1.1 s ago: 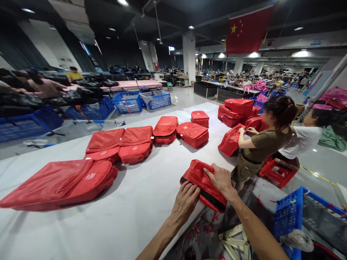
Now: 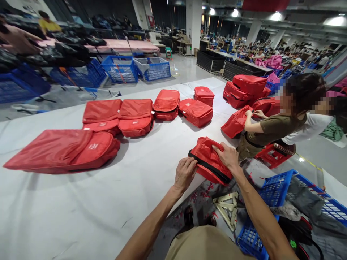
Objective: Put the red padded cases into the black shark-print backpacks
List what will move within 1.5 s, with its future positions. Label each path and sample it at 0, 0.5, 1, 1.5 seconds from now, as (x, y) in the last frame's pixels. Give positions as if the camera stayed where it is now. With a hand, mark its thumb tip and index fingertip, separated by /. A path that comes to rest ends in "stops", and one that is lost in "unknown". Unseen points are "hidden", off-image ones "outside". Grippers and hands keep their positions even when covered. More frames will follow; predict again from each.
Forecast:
shark-print backpack with red lining: (210, 160) (207, 158) (204, 167) (212, 170)
left hand: (196, 164)/(198, 162) (199, 201)/(207, 198) (204, 197)/(214, 176) (209, 186)/(214, 183)
right hand: (214, 146)/(219, 149) (216, 135)/(221, 138) (204, 148)/(208, 140) (221, 173)/(227, 162)

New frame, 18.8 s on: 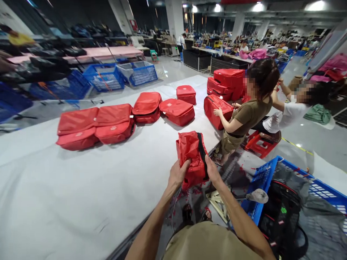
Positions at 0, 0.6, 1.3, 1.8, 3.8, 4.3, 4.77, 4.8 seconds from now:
shark-print backpack with red lining: (191, 157) (185, 155) (178, 154) (179, 164) (263, 189) (260, 190) (260, 195) (259, 196)
left hand: (189, 159)/(188, 164) (181, 154)/(178, 159) (172, 153)/(172, 157) (167, 167)/(168, 170) (259, 180)/(261, 183) (259, 176)/(252, 183) stops
right hand: (207, 156)/(200, 154) (199, 169)/(196, 162) (192, 168)/(191, 159) unknown

